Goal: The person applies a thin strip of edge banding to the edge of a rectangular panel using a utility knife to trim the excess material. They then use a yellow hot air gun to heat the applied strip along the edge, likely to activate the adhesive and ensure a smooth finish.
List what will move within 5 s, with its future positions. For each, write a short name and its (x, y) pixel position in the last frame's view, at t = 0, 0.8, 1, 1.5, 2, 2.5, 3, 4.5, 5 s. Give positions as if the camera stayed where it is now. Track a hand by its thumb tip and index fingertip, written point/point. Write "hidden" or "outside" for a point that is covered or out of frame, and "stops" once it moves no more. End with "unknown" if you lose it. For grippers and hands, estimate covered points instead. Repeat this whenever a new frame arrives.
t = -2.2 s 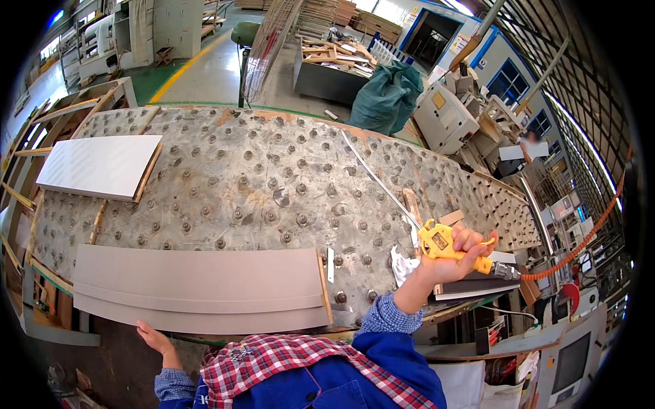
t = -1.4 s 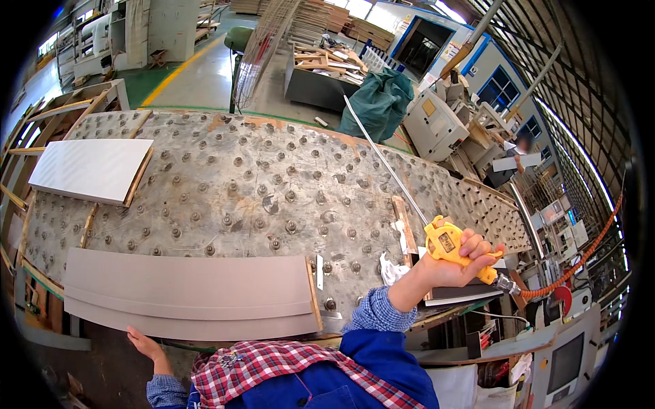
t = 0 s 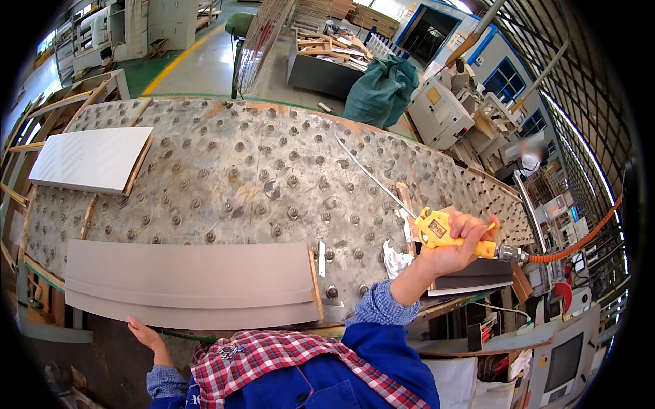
yellow air gun with long metal nozzle: (438, 229) (448, 231) (447, 227) (443, 227) (439, 232) (434, 237) (434, 239) (436, 215) (435, 211)
right hand: (486, 226)/(494, 214) (498, 245)/(502, 230) (498, 241)/(502, 226) (494, 237)/(497, 222) (492, 241)/(495, 227) (483, 248)/(488, 233) (479, 248)/(487, 234) (484, 222)/(491, 209) (477, 216)/(489, 204)

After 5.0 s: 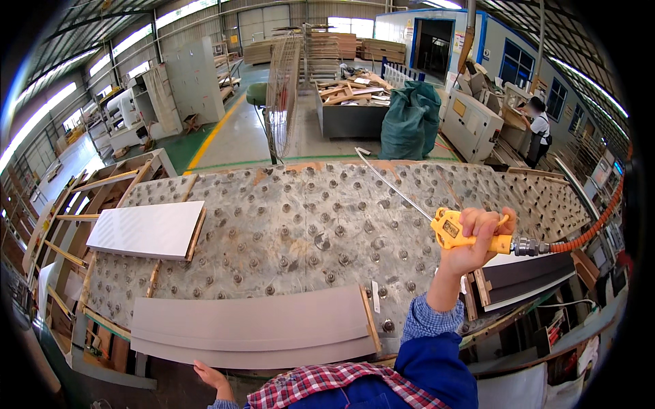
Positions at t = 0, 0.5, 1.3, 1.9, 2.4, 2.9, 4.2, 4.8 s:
yellow air gun with long metal nozzle: (452, 229) (445, 224) (440, 231) (442, 231) (447, 228) (461, 230) (463, 260) (412, 274)
right hand: (493, 221)/(503, 205) (482, 212)/(495, 197) (468, 206)/(477, 195) (461, 206)/(472, 195) (466, 204)/(478, 195) (489, 209)/(504, 195) (472, 220)/(464, 197) (420, 231)/(408, 212)

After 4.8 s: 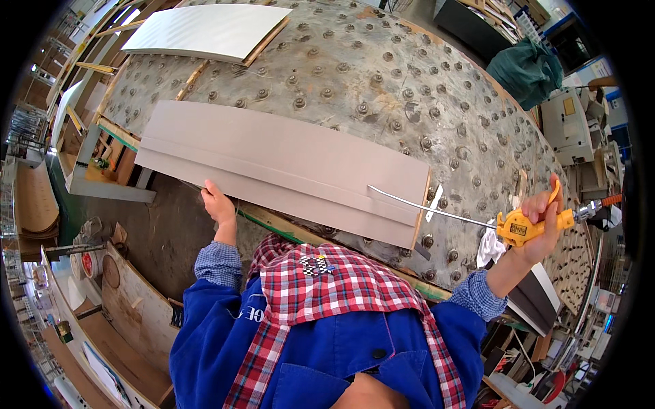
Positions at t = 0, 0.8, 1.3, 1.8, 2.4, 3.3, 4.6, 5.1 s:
yellow air gun with long metal nozzle: (519, 229) (540, 255) (507, 242) (495, 230) (432, 183) (349, 189) (270, 152) (295, 148)
long taupe laminated wood panel: (278, 167) (281, 169) (280, 166) (276, 164) (272, 159) (269, 157) (276, 153) (268, 155)
left hand: (206, 180)/(212, 186) (207, 180)/(213, 185) (208, 179)/(214, 185) (214, 178)/(219, 185) (229, 176)/(235, 185) (262, 181)/(266, 188) (290, 189)/(290, 194) (224, 184)/(233, 199)
right hand: (555, 202)/(552, 173) (576, 229)/(573, 198) (547, 218)/(544, 185) (544, 206)/(538, 162) (488, 153)/(483, 103) (403, 155)/(396, 88) (289, 120)/(294, 73) (322, 100)/(325, 53)

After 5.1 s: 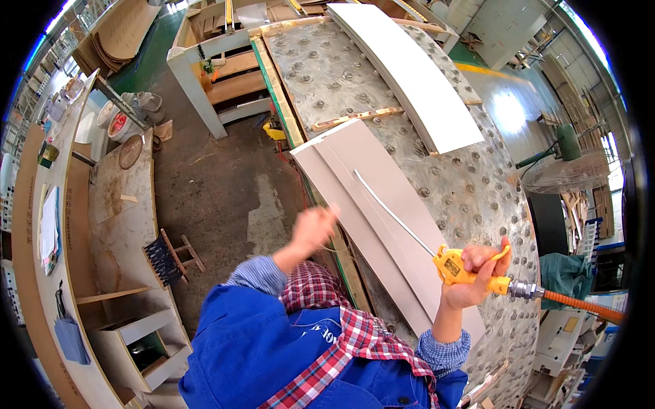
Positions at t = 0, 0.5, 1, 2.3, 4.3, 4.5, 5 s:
yellow air gun with long metal nozzle: (453, 266) (462, 271) (504, 315) (500, 337) (499, 332) (501, 332) (506, 331)
long taupe laminated wood panel: (385, 223) (395, 220) (426, 262) (435, 271) stops
left hand: (337, 212)/(329, 226) (328, 173)/(317, 158) (366, 248)/(357, 217) (369, 262)/(365, 230) (368, 244)/(378, 228) (368, 246)/(375, 234) (378, 247)/(376, 237)
right hand: (493, 262)/(507, 235) (506, 267)/(519, 240) (546, 300)/(556, 274) (545, 324)/(561, 294) stops

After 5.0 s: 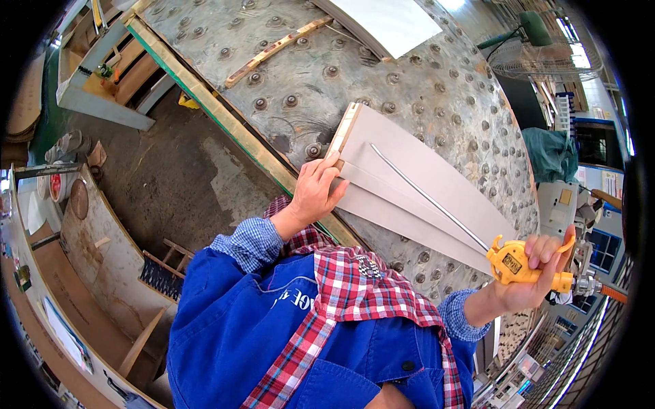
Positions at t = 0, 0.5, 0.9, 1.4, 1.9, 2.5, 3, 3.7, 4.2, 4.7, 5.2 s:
yellow air gun with long metal nozzle: (513, 263) (513, 264) (507, 279) (505, 283) (507, 296) (496, 300) (497, 288) (504, 289) (507, 290) (508, 293) (508, 299)
long taupe laminated wood panel: (420, 188) (422, 188) (430, 190) (433, 182) (439, 188) (452, 202) (454, 207) (455, 207) (454, 206) (453, 206) (458, 211)
left hand: (344, 183)/(337, 174) (344, 183)/(335, 169) (375, 122)/(366, 89) (329, 97)/(325, 79) (324, 100)/(324, 84) (346, 129)/(343, 104) (340, 129)/(337, 105) (336, 129)/(335, 105) unknown
right hand: (558, 255)/(569, 223) (557, 258)/(570, 232) (547, 273)/(560, 250) (543, 281)/(554, 261) (540, 296)/(551, 278) (526, 305)/(539, 290) (524, 291)/(536, 280) (529, 297)/(541, 289) (537, 292)/(546, 280) (539, 294)/(548, 280) (538, 301)/(548, 286)

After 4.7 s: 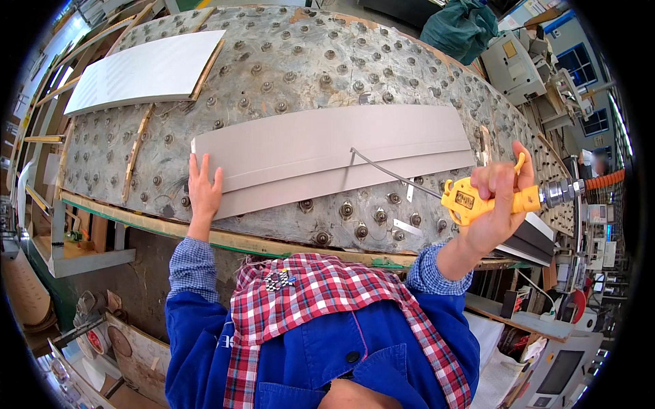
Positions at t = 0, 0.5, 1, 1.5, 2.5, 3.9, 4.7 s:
yellow air gun with long metal nozzle: (466, 200) (469, 208) (464, 215) (461, 216) (461, 221) (439, 245) (417, 255)
long taupe laminated wood panel: (336, 155) (351, 154) (368, 153) (372, 151) (372, 155) (324, 161) (321, 161)
left hand: (219, 170)/(206, 154) (248, 178)/(230, 160) (270, 177)/(251, 162) (289, 180)/(272, 166) (250, 136)/(260, 130) (223, 187)/(237, 186) (291, 220)/(292, 235)
right hand: (512, 169)/(515, 139) (517, 179)/(520, 147) (514, 188)/(517, 155) (514, 188)/(517, 152) (525, 195)/(520, 150) (494, 223)/(479, 131) (469, 235)/(479, 138)

